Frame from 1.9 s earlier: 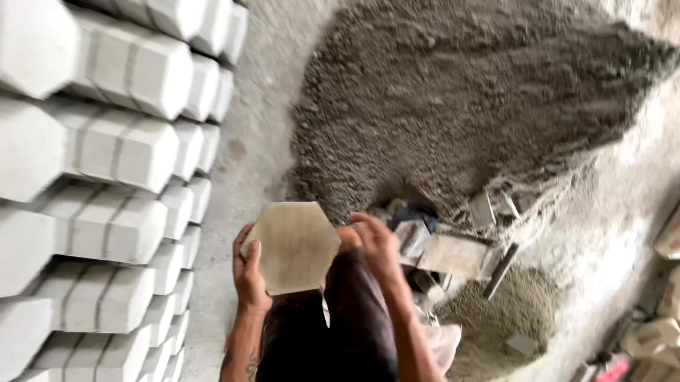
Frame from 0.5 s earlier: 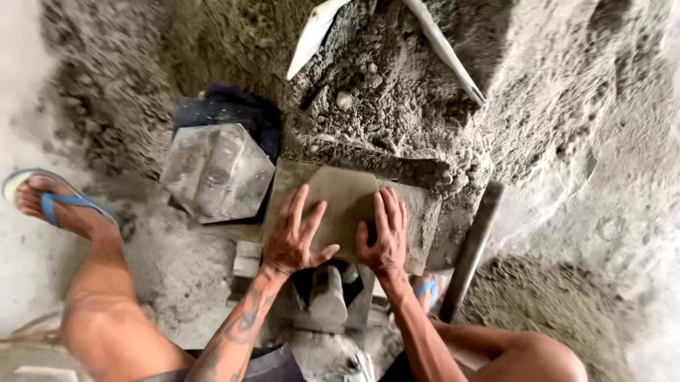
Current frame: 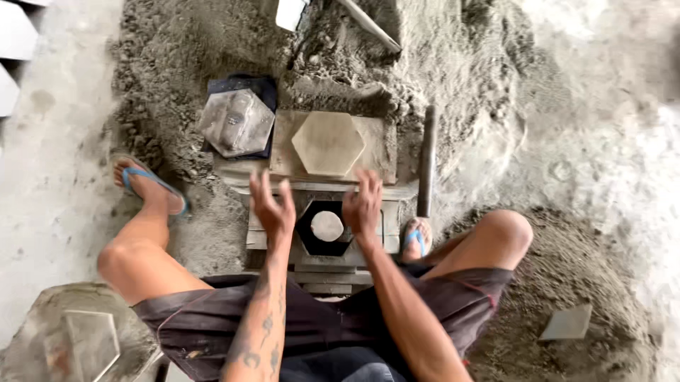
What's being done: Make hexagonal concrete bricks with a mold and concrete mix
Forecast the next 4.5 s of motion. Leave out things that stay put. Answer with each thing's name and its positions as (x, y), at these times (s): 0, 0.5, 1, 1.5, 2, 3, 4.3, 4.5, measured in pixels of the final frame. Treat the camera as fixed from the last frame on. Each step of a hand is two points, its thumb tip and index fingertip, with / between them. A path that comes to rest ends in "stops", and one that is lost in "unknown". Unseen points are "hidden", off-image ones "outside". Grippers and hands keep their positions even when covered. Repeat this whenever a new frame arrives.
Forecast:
metal hexagon mold with handles: (325, 227) (325, 227) (325, 232) (328, 230) (333, 137) (353, 129) stops
low padded stool: (345, 283) (345, 283) (345, 283) (345, 283) (345, 283) (345, 283) (345, 283) (356, 292)
left hand: (285, 181)/(266, 167) (262, 188)/(256, 183) (275, 213)/(267, 219) (250, 195)/(254, 214) (257, 114)/(259, 128) (238, 180)/(245, 186) (308, 260)/(303, 269) (313, 297)/(303, 324)
right hand: (353, 189)/(356, 170) (368, 238)/(382, 239) (372, 216)/(381, 215) (406, 214)/(400, 222) (414, 122)/(406, 130) (399, 171)/(392, 180) (364, 284)/(367, 284) (368, 310)/(384, 332)

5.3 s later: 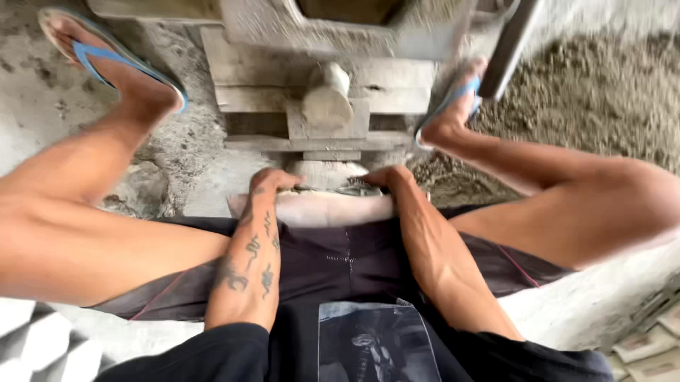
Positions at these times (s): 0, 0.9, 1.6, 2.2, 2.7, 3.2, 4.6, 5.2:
low padded stool: (331, 208) (326, 211) (319, 213) (351, 208) (351, 208) (351, 208) hidden hidden
left hand: (307, 178)/(277, 184) (304, 176)/(277, 182) (316, 183)/(269, 186) (267, 63)/(268, 87) outside outside unknown
right hand: (352, 178)/(371, 185) (357, 182)/(383, 179) (362, 185)/(388, 180) (395, 66)/(385, 88) outside outside unknown

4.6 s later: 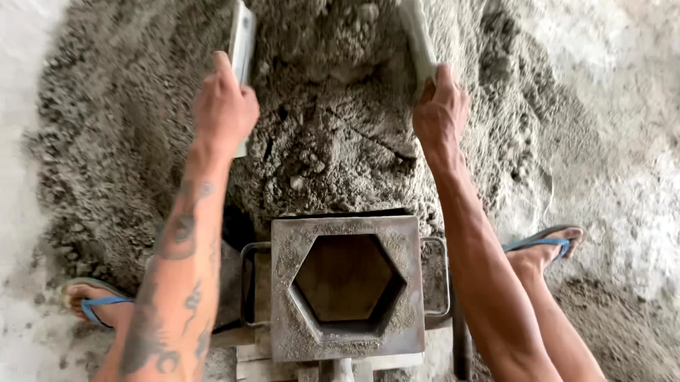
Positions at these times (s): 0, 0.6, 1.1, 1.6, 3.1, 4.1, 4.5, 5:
white scraper plate: (242, 58) (268, 92) (279, 97) (288, 128) (254, 227) (316, 258) (357, 267) (276, 256)
gray scraper plate: (420, 45) (407, 97) (397, 99) (422, 149) (326, 225) (414, 288) (363, 306) (350, 207)
left hand: (237, 88)/(228, 64) (268, 112)/(278, 125) (297, 121)/(281, 111) (310, 188)/(291, 143) (273, 260)/(264, 243) (327, 295)/(314, 260) (338, 272)/(364, 263) (285, 291)/(276, 268)
right hand: (433, 76)/(432, 81) (384, 146)/(376, 122) (369, 145)/(364, 141) (390, 203)/(377, 172) (354, 227)/(339, 216) (412, 319)/(397, 311) (392, 294)/(380, 281) (401, 203)/(382, 204)

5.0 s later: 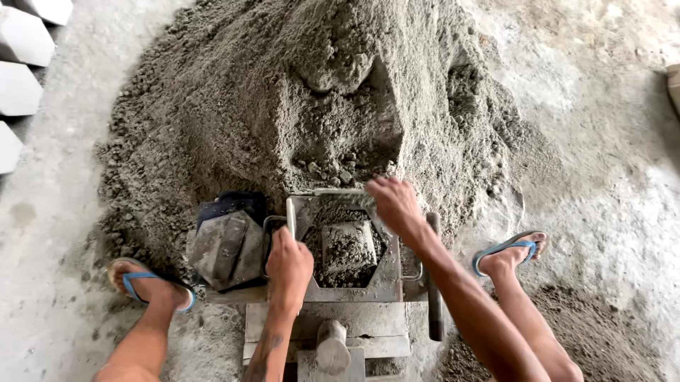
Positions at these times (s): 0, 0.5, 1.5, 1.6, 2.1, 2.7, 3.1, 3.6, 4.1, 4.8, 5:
white scraper plate: (291, 221) (293, 228) (355, 210) (326, 180) (320, 123) (308, 148) stops
gray scraper plate: (345, 192) (352, 217) (364, 248) (374, 210) (352, 133) (364, 141) stops
metal rod: (435, 278) (435, 278) (435, 278) (435, 278) (435, 278) (435, 278) (417, 266) (424, 273) (389, 274) (403, 265) (404, 265)
left hand: (296, 246)/(290, 233) (298, 258)/(297, 246) (336, 215)/(362, 217) (309, 191)/(321, 187) (311, 136)/(308, 127) (301, 285)/(305, 279) (404, 330)/(407, 326) (329, 315)/(333, 312) (251, 238)/(225, 246) (251, 241)/(224, 243) (236, 246)/(210, 248)
right hand: (382, 192)/(369, 195) (374, 232)/(367, 228) (400, 255)/(387, 250) (402, 226)/(396, 228) (370, 151)/(369, 147) (426, 291)/(422, 282) (422, 289)/(423, 302) (431, 297)/(425, 316) (384, 305)/(380, 324) (393, 291)/(386, 318) (392, 292)/(385, 315)

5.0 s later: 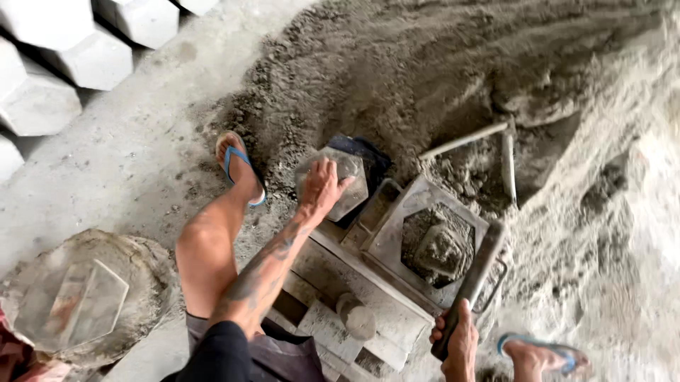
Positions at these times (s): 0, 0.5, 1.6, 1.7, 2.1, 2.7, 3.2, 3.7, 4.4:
metal rod: (470, 289) (486, 290) (495, 295) (499, 299) (524, 312) (539, 282) stops
hexagonal metal press plate: (331, 183) (433, 228) (338, 169) stops
hexagonal tamper lid with wooden grip: (76, 302) (76, 302) (76, 302) (76, 302) (76, 302) (76, 302) (76, 302) (78, 305) (455, 263)
left hand: (353, 178)/(331, 166) (449, 261)/(453, 223) (358, 169)/(341, 158) (358, 168)/(340, 157) (377, 208)/(381, 197) (376, 213)/(373, 205) (115, 297)/(92, 289) (94, 293)/(73, 300) (464, 254)/(466, 245)
right hand: (464, 301)/(445, 314) (467, 305)/(447, 319) (469, 316)/(453, 333) (470, 317)/(454, 333) (490, 319)/(464, 331) (473, 280)/(476, 275) (132, 311)/(139, 309) (136, 326)/(144, 324) (495, 250)/(492, 247)

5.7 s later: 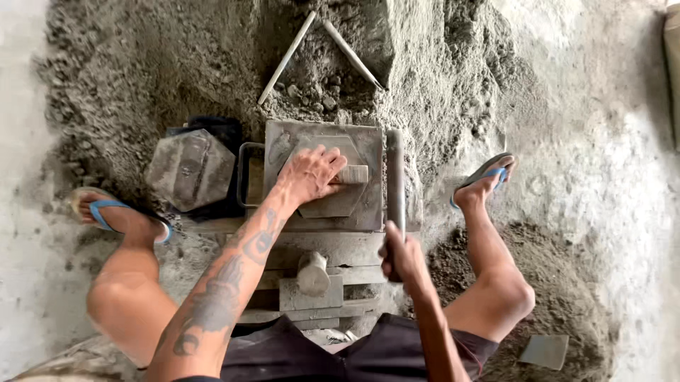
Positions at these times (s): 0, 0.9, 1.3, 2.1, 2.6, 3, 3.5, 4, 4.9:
metal rod: (395, 204) (313, 193) (346, 203) (342, 226) (356, 229) (375, 224) (390, 199) (390, 192) hidden
hexagonal tamper lid with wooden grip: (327, 176) (326, 179) (326, 179) (326, 179) (326, 179) (326, 179) (328, 179) (327, 177) outside
left hand: (341, 191)/(337, 166) (306, 210)/(308, 159) (305, 209)/(305, 140) (304, 204)/(310, 144) (305, 206)/(313, 147) (306, 206)/(310, 151) (337, 194)/(337, 159) (327, 192)/(326, 158) outside
right hand: (390, 223)/(386, 252) (320, 187)/(315, 226) (350, 200)/(344, 237) (345, 233)/(341, 267) (359, 245)/(349, 272) (379, 222)/(369, 254) (388, 206)/(383, 232) (353, 180)/(350, 164) outside

